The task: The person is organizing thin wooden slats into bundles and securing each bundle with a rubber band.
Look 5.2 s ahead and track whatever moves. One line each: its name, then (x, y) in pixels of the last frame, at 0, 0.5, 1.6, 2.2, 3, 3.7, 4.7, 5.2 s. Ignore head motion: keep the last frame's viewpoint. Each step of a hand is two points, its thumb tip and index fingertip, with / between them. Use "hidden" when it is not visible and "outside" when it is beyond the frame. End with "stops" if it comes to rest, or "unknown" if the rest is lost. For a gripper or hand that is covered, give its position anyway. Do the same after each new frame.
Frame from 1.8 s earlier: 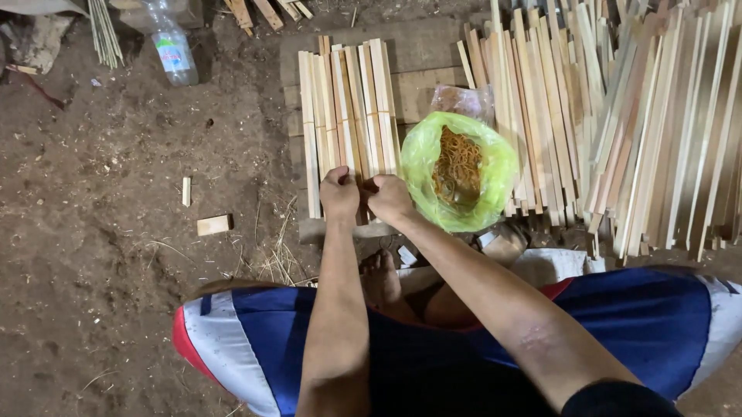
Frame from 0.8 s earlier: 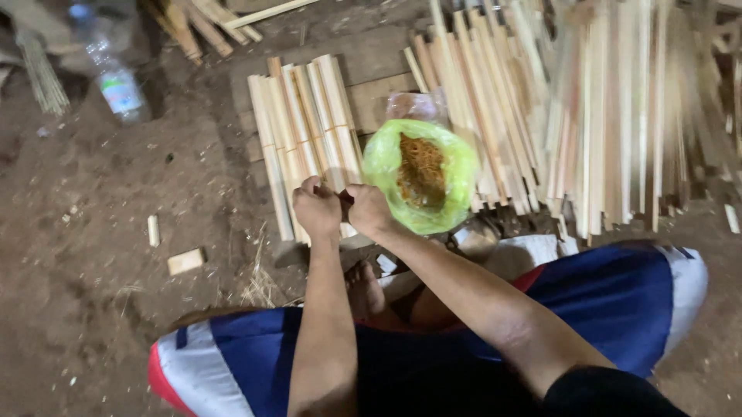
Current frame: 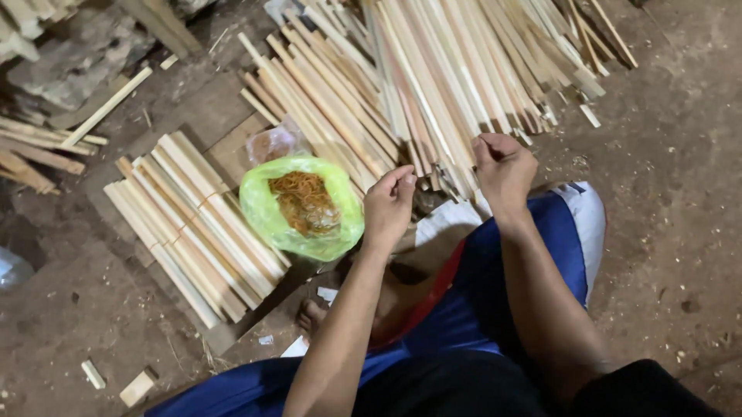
bundle of wooden slats: hidden hidden (388, 138) (382, 144) (369, 161) (292, 191) (299, 233) (300, 238)
left hand: (409, 180)/(413, 170) (427, 171)/(432, 164) (400, 175)/(395, 168) (395, 175)/(391, 170) (377, 182)/(375, 177) (307, 220)/(311, 212) (276, 218)/(282, 205) (278, 221)/(284, 209)
right hand: (478, 143)/(480, 139) (482, 137)/(482, 131) (457, 147)/(454, 142) (460, 146)/(461, 146) (447, 153)/(446, 152) (328, 258)/(325, 246) (343, 293)/(344, 287) (343, 298)/(346, 292)

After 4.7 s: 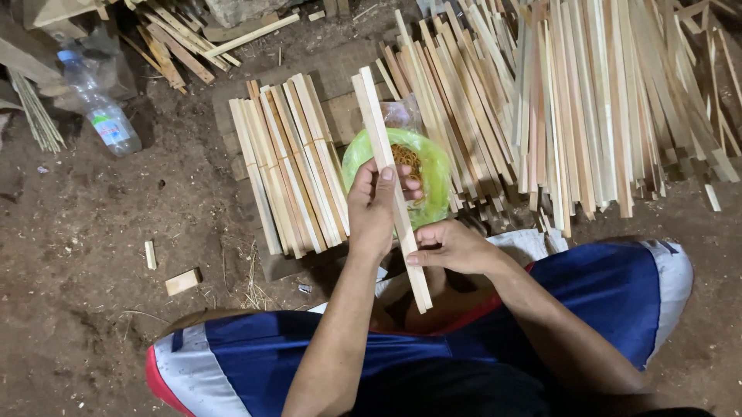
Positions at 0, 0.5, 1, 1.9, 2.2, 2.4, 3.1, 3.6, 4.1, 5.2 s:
bundle of wooden slats: (394, 191) (392, 196) (361, 191) (377, 195) (371, 197) (386, 196) (417, 189) (388, 199) (390, 172) (434, 183)
orange rubber band: hidden hidden hidden (410, 167) (411, 172) (407, 173) (462, 131) (404, 213) hidden (441, 153)
left hand: (386, 168)/(392, 159) (384, 172)/(392, 163) (353, 164)/(366, 162) (383, 164)/(371, 149) (374, 164)/(364, 153) (393, 165)/(389, 153) (408, 201)/(432, 185) (379, 169)/(390, 161) (406, 180)/(402, 177) (435, 199)/(436, 191)
right hand: (410, 262)/(410, 257) (409, 267)/(411, 263) (413, 193)/(417, 196) (416, 168)/(416, 165) (419, 171)/(424, 168) (413, 170)/(415, 167) (497, 108)/(474, 103) (425, 212)/(411, 215) (508, 118)/(476, 146) (442, 111)/(434, 119)

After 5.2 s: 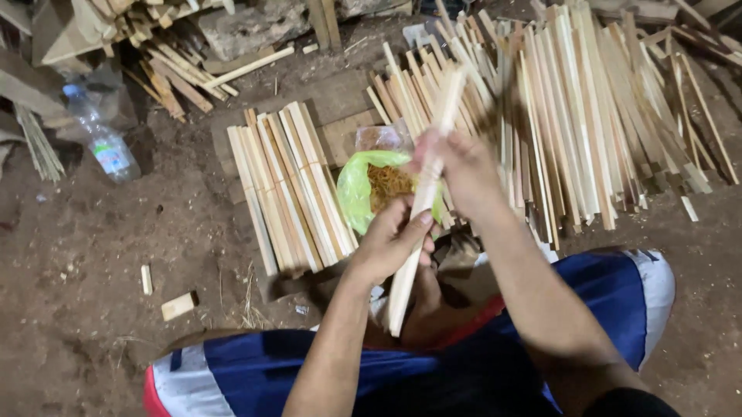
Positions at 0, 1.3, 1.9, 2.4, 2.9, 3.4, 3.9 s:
bundle of wooden slats: (424, 199) (421, 136) (302, 144) (273, 183) (277, 181) (287, 183) (287, 183)
orange rubber band: (430, 170) (418, 147) (303, 155) (274, 186) (278, 184) hidden hidden
left hand: (426, 214)/(426, 207) (417, 212)/(424, 212) (318, 207)/(308, 202) (302, 222)/(290, 226) (299, 223)/(294, 218) (398, 194)/(388, 175) (511, 190)/(510, 175)
right hand: (430, 131)/(423, 139) (414, 137)/(409, 142) (314, 197)/(317, 189) (283, 227)/(288, 221) (290, 227)/(293, 223) (395, 183)/(393, 192) (551, 164)/(556, 158)

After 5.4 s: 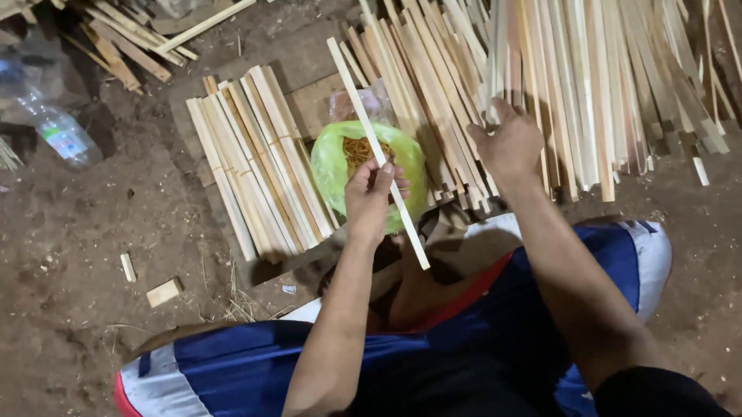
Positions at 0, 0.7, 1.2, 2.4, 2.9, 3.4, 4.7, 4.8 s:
bundle of pale wooden slats: (378, 153) (363, 164) (328, 149) (321, 210) (338, 195) (338, 203) (372, 213) (373, 214)
left hand: (386, 165)/(389, 161) (371, 168)/(374, 157) (335, 166)/(345, 153) (244, 138)/(232, 115) (313, 156)/(325, 146) (320, 163)/(337, 158) (379, 186)/(391, 186) (371, 192)/(388, 186)
right hand: (473, 130)/(495, 105) (476, 122)/(478, 115) (398, 233)/(393, 218) (383, 288)/(386, 279) (371, 247)/(379, 252) (399, 186)/(403, 189) (410, 142)/(411, 160) (426, 135)/(422, 149)

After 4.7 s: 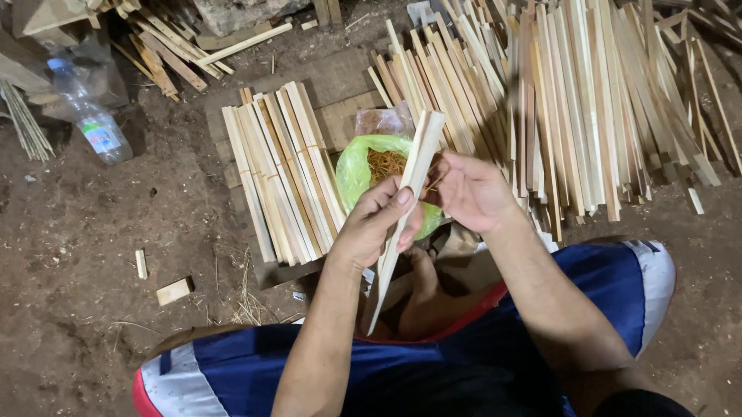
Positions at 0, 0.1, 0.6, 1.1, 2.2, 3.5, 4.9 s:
bundle of pale wooden slats: (400, 217) (403, 217) (420, 227) (386, 212) (402, 209) (439, 135) (358, 173)
orange rubber band: (435, 182) (442, 175) (490, 163) (396, 234) (404, 189) (434, 145) hidden
left hand: (410, 191)/(419, 193) (404, 195)/(419, 192) (430, 228)/(442, 224) (384, 173)/(394, 169) (417, 191)/(409, 173) (425, 188)/(441, 194) (345, 156)/(360, 145)
right hand: (442, 153)/(442, 169) (456, 148)/(452, 161) (515, 147)/(496, 149) (410, 258)/(417, 265) (417, 194)/(418, 201) (440, 131)/(434, 140) (398, 257)/(404, 271)

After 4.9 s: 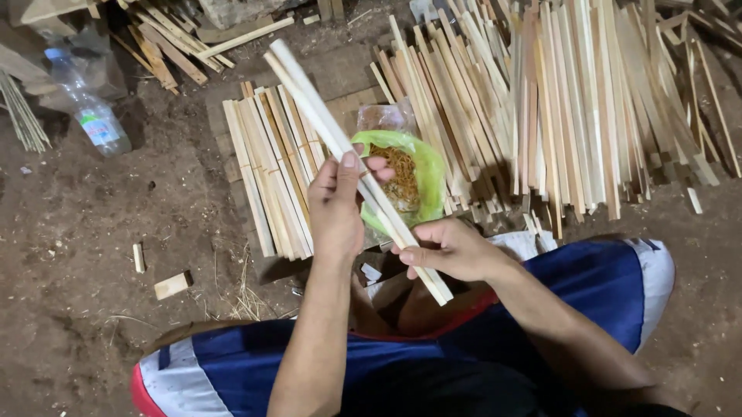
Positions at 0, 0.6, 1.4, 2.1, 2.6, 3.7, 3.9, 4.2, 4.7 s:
bundle of pale wooden slats: (358, 174) (345, 157) (279, 169) (257, 167) (260, 173) (268, 173) stops
orange rubber band: hidden (346, 164) (277, 172) (254, 170) (257, 176) hidden hidden hidden hidden
left hand: (346, 157)/(361, 145) (349, 167)/(355, 159) (295, 196)/(287, 194) (269, 204)/(259, 195) (270, 206)/(268, 202) (283, 191)/(268, 181) (348, 178)/(338, 166) (433, 192)/(424, 174) (455, 205)/(449, 190)
right hand: (398, 259)/(404, 273) (365, 227)/(377, 214) (308, 220)/(303, 216) (289, 223)/(284, 223) (289, 243)/(290, 242) (308, 227)/(307, 225) (358, 202)/(353, 194) (457, 164)/(457, 159) (476, 189)/(484, 188)

